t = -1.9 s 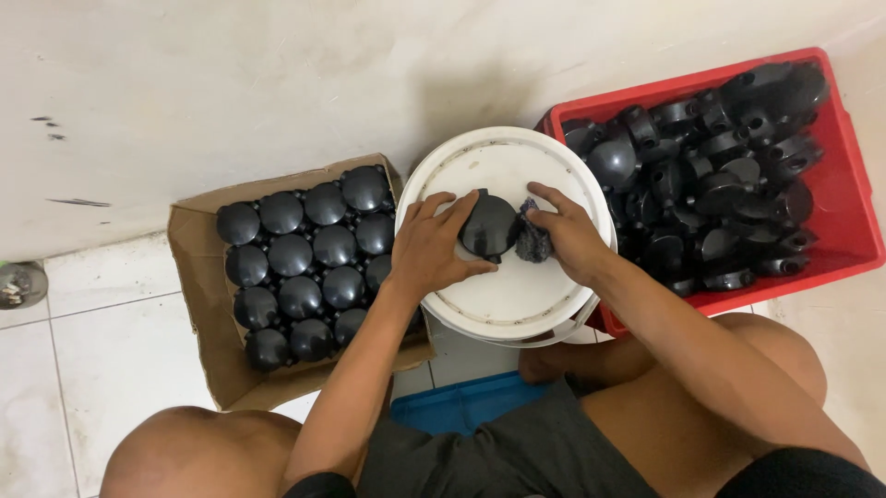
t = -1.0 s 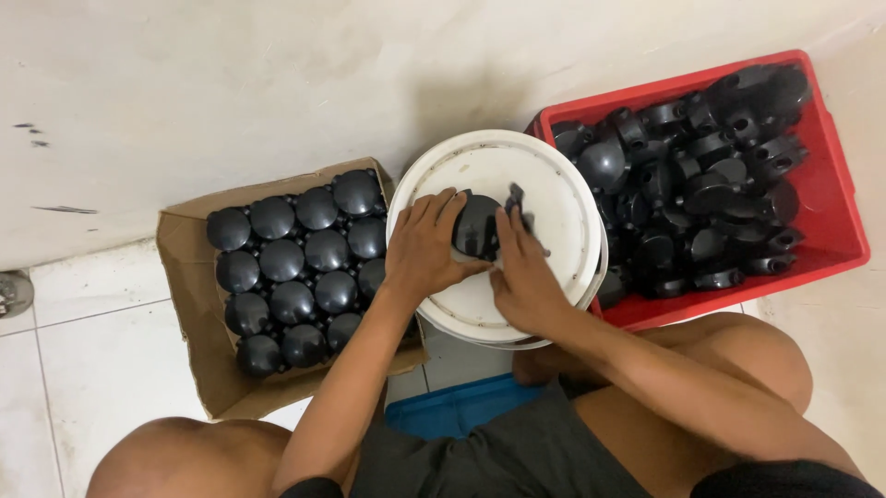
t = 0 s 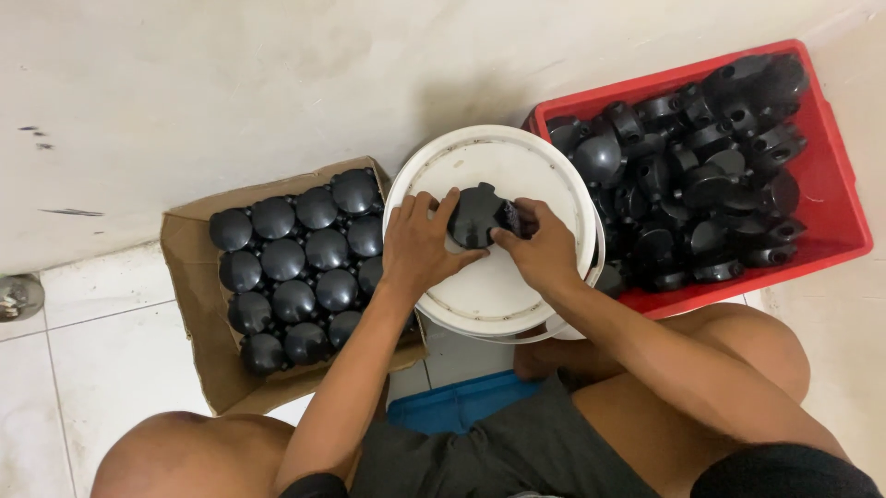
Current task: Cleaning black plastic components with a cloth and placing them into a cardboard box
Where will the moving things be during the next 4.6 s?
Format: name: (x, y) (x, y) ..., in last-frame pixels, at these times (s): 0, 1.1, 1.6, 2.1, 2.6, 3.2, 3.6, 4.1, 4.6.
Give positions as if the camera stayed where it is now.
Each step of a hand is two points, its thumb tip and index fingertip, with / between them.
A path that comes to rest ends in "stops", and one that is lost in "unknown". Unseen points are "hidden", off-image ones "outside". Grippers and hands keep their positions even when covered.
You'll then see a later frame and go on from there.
blue patterned cloth: (514, 219) (507, 251) (477, 202) (498, 198) (519, 231) (526, 230) (513, 203) (460, 199) (492, 221)
left hand: (485, 253)/(456, 192) (480, 251)/(457, 190) (461, 251)/(450, 180) (486, 256)/(467, 208) (474, 255)/(475, 198) (478, 263)/(479, 198) (470, 249)/(477, 201) (472, 247)/(470, 224) (472, 252)/(476, 211)
right hand: (495, 231)/(518, 202) (509, 241)/(518, 226) (464, 263)/(449, 229) (500, 203)/(498, 195) (498, 203)/(494, 204) (493, 233)/(505, 230) (506, 218)/(506, 201) (452, 169)/(450, 203) (491, 195)/(492, 199)

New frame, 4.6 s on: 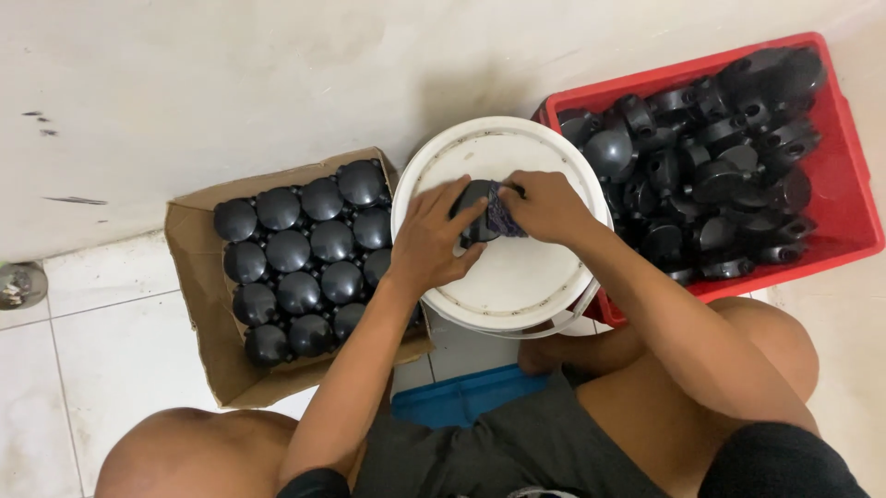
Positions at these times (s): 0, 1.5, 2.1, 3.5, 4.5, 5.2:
round black plastic component: (478, 210) (491, 197) (493, 196) (308, 231) (362, 255) (361, 259)
blue patterned cloth: (503, 214) (503, 242) (510, 235) (546, 205) stops
left hand: (482, 245)/(487, 204) (509, 222)/(471, 167) (506, 219)/(466, 179) (296, 229)/(295, 228) (358, 238)/(352, 237) (356, 243)/(348, 240)
right hand: (503, 188)/(504, 192) (540, 204)/(500, 193) (550, 177)/(508, 186) (317, 251)/(327, 220) (359, 268)/(368, 238) (357, 272)/(363, 244)

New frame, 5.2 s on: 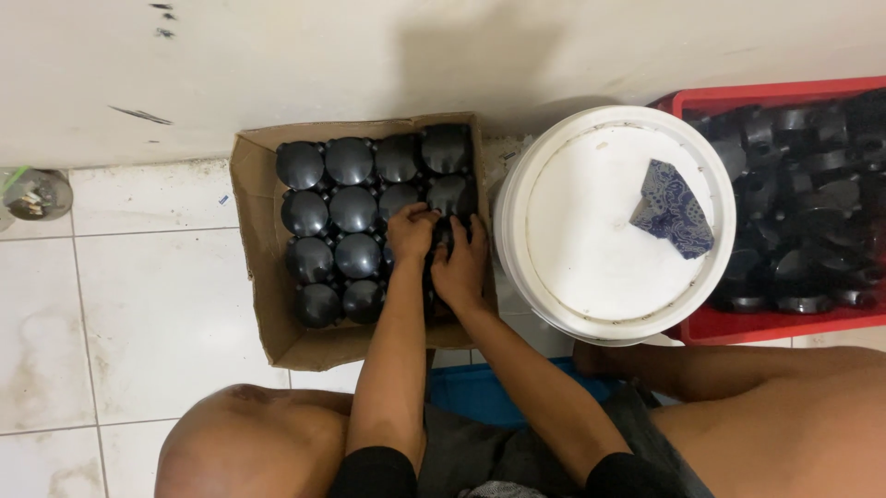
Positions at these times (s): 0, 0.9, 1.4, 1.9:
left hand: (435, 211)/(424, 205) (692, 155)/(698, 152) outside (768, 246)/(739, 235)
right hand: (446, 245)/(456, 215) (721, 130)/(718, 159) outside (794, 264)/(773, 257)

